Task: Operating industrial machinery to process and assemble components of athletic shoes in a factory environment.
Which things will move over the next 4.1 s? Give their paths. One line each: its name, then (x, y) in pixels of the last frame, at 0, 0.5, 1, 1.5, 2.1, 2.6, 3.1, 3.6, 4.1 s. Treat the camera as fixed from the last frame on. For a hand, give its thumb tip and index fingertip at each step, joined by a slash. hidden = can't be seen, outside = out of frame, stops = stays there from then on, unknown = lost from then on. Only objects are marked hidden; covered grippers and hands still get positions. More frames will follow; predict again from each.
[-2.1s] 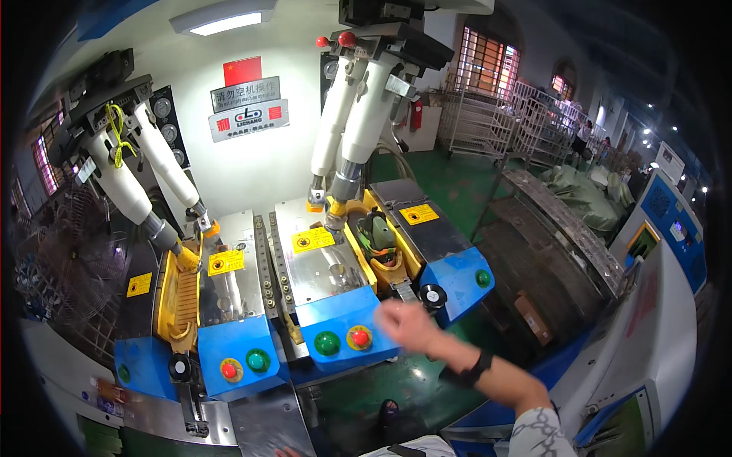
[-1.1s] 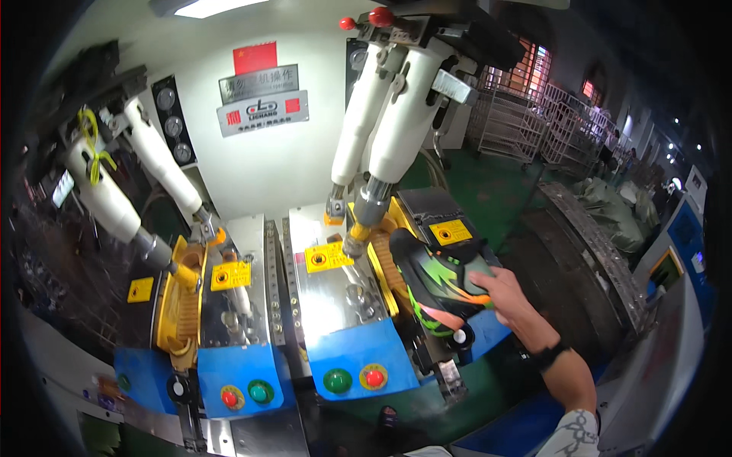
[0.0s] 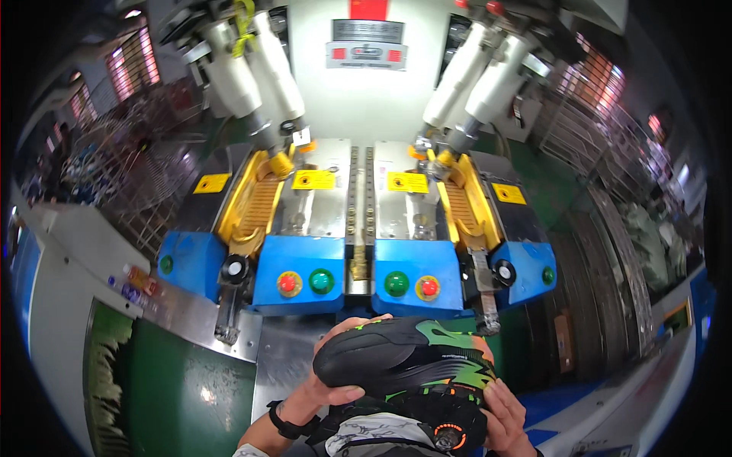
black and green athletic shoe: (406, 371) (494, 385) (554, 402) (572, 409) (632, 421) hidden hidden hidden hidden
left hand: (361, 393)/(368, 321) (442, 401)/(468, 319) (492, 347)/(517, 333) (498, 339)/(531, 320) (560, 383)/(590, 347) (450, 407)/(461, 396) (421, 411)/(429, 397) (320, 410)/(303, 396) (324, 423)/(280, 421)
right hand: (472, 421)/(482, 408) (511, 440)/(520, 435) outside/(542, 456) outside unknown

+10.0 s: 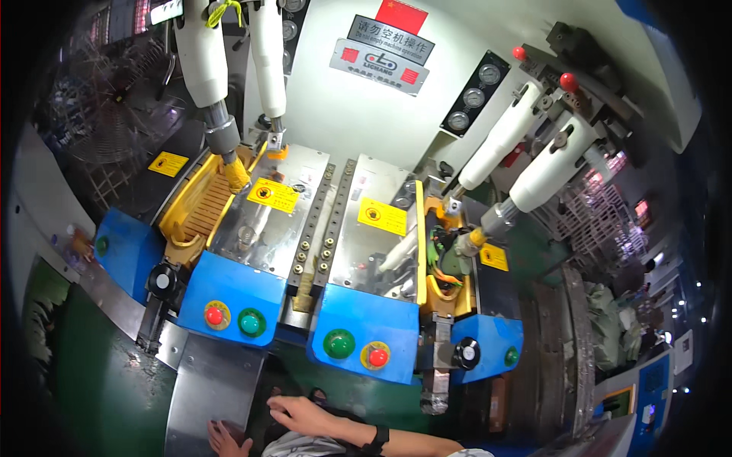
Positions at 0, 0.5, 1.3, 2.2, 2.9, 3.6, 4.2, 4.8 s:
black and green athletic shoe: hidden hidden (43, 341) (53, 316) (106, 449) (153, 434) (172, 261) (214, 197)
left hand: (243, 440)/(220, 424) (261, 444)/(223, 423) (158, 436)/(150, 427) (114, 433)/(104, 424) (109, 427)/(137, 432) (153, 445)/(174, 414) (225, 397)/(218, 385) (228, 400)/(225, 389)
right hand: (273, 412)/(270, 402) (262, 427)/(258, 418) (179, 440)/(178, 429) (49, 295)/(47, 290) (115, 448)/(100, 436) outside/(205, 426) (204, 290)/(210, 272) (210, 190)/(229, 190)

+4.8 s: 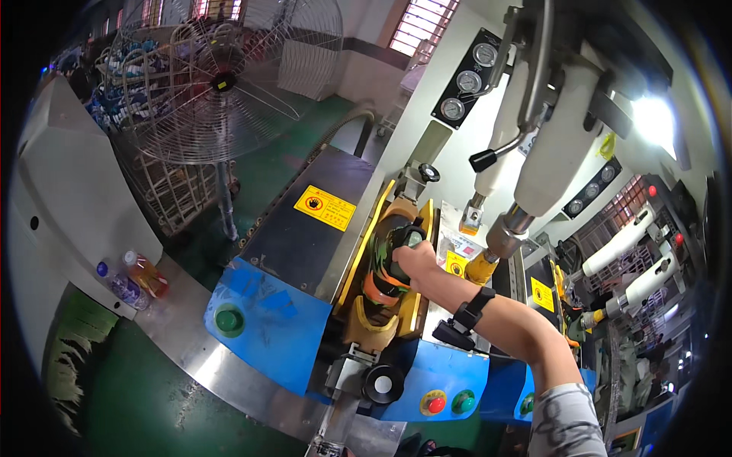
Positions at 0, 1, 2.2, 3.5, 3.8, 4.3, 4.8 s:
black and green athletic shoe: (392, 263) (408, 252) stops
left hand: (349, 456)/(344, 445) (315, 450)/(302, 433) (324, 416)/(313, 406) outside/(332, 440) (331, 448)/(327, 439) (352, 446)/(334, 422) (361, 450)/(337, 422)
right hand: (391, 254)/(403, 254) (321, 395)/(312, 361) (328, 382)/(322, 351) outside outside outside (435, 447)/(430, 444)

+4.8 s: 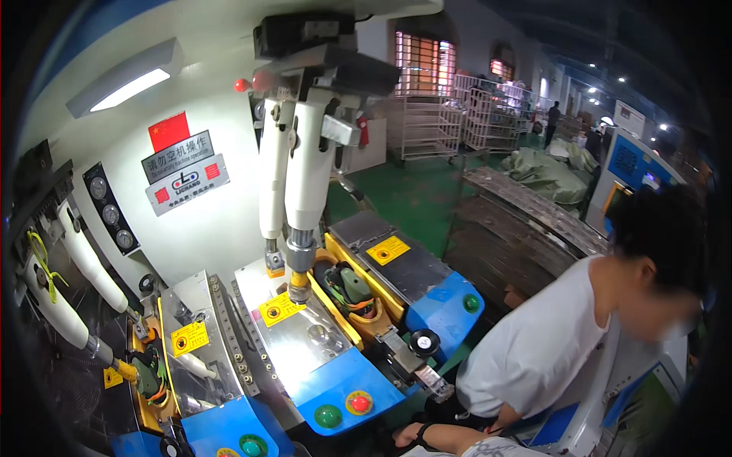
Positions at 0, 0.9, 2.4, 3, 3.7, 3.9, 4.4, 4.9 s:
black and green athletic shoe: (348, 288) (348, 288) (348, 288) (345, 287) (408, 381) outside outside outside
right hand: (396, 444)/(397, 441) (385, 426)/(387, 425) (423, 443)/(435, 440) (347, 295)/(353, 275) (466, 351)/(458, 334) (380, 451)/(361, 427) outside outside

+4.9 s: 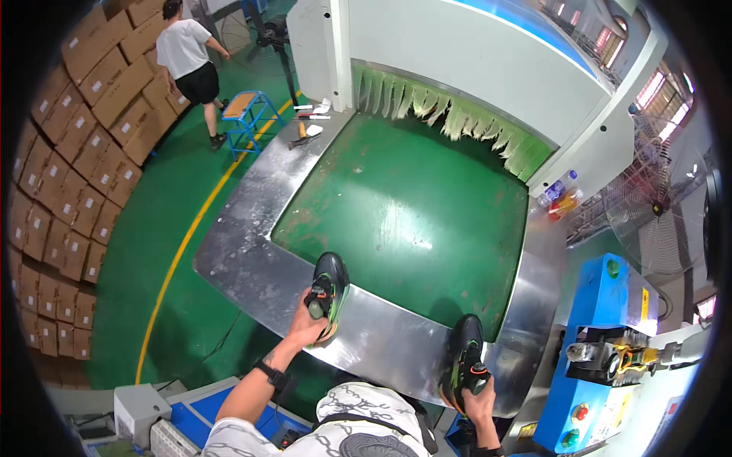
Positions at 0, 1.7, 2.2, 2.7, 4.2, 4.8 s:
black and green athletic shoe: (464, 363) outside hidden hidden (468, 389) (430, 358)
black and green athletic shoe: (326, 297) hidden hidden hidden (346, 319) (332, 310)
left hand: (325, 320)/(313, 289) outside outside outside (414, 389)/(427, 383) (347, 324)/(322, 301)
right hand: (467, 388)/(484, 369) outside unknown

